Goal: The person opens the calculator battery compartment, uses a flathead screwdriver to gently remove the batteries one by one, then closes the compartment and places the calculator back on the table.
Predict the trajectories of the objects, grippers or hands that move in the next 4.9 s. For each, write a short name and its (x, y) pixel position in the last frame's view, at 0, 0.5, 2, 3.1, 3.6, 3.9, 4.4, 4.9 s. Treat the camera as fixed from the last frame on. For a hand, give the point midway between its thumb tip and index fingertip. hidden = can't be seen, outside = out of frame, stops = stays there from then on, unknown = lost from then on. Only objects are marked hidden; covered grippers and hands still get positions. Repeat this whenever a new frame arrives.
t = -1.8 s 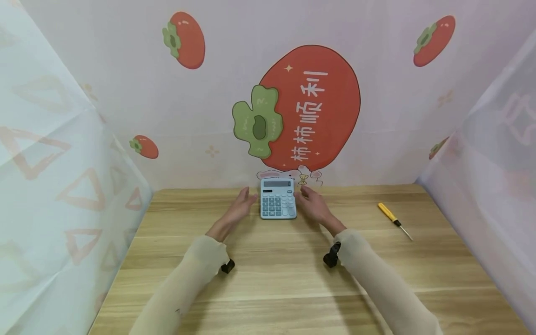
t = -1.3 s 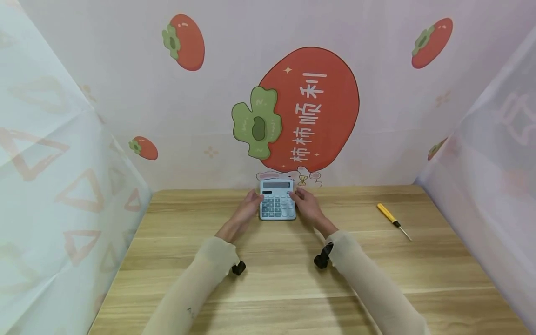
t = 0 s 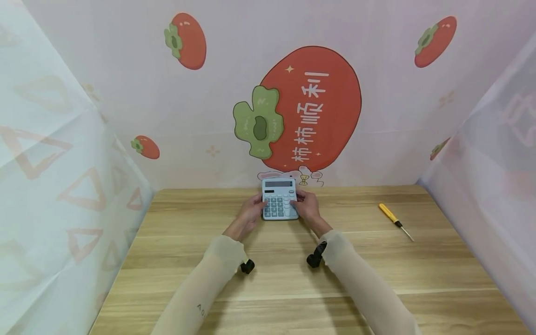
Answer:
light blue calculator: (280, 199) (281, 202) (275, 218) stops
left hand: (262, 197) (261, 203) (255, 220) (262, 234) stops
right hand: (289, 196) (289, 199) (284, 215) (288, 205) (285, 200) stops

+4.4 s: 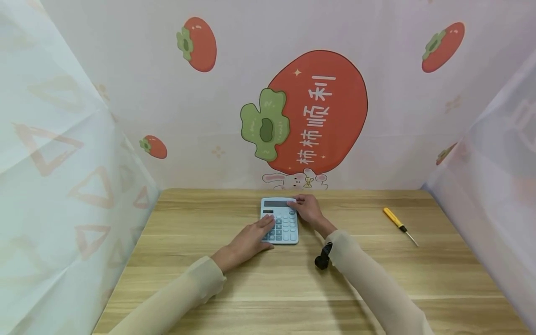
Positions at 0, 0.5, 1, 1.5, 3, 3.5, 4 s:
light blue calculator: (280, 221) (280, 220) (280, 216) (282, 210) (275, 201) (276, 205) (279, 210)
left hand: (270, 234) (270, 233) (264, 223) (263, 216) (267, 206) (267, 211) (264, 211)
right hand: (285, 202) (286, 203) (288, 201) (290, 195) (288, 187) stops

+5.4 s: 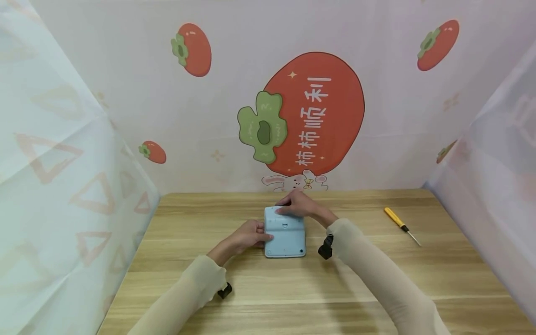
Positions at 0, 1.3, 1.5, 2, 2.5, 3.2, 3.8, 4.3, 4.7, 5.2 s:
right hand: (272, 210) (273, 214) (272, 215) (273, 215) (275, 214) (276, 214) (276, 222) stops

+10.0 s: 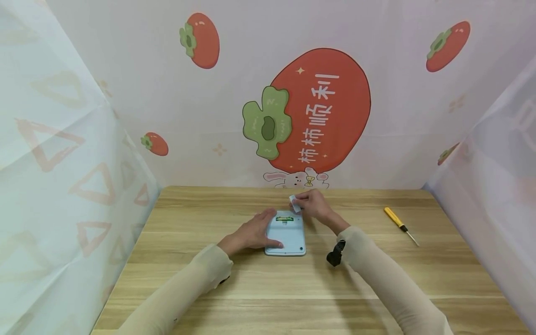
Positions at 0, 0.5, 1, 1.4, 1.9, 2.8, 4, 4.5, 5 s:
small light blue battery cover: (295, 204) (299, 204) (307, 202) (314, 202) (324, 202) (342, 201) (366, 203) (370, 205) (370, 207)
right hand: (289, 202) (293, 200) (301, 198) (309, 197) (320, 198) (338, 196) (363, 200) (367, 202) (366, 203)

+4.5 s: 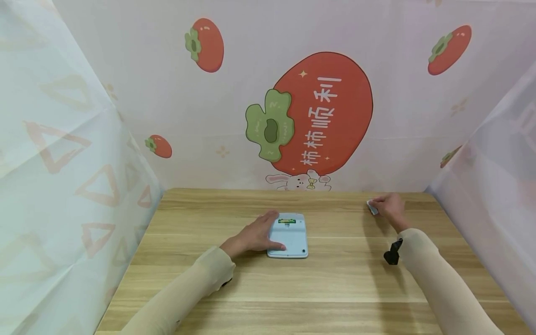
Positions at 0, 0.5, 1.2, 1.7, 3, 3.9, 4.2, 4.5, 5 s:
right hand: (369, 204) (369, 205) (370, 208) (369, 208) (387, 194) (391, 205) (388, 207) stops

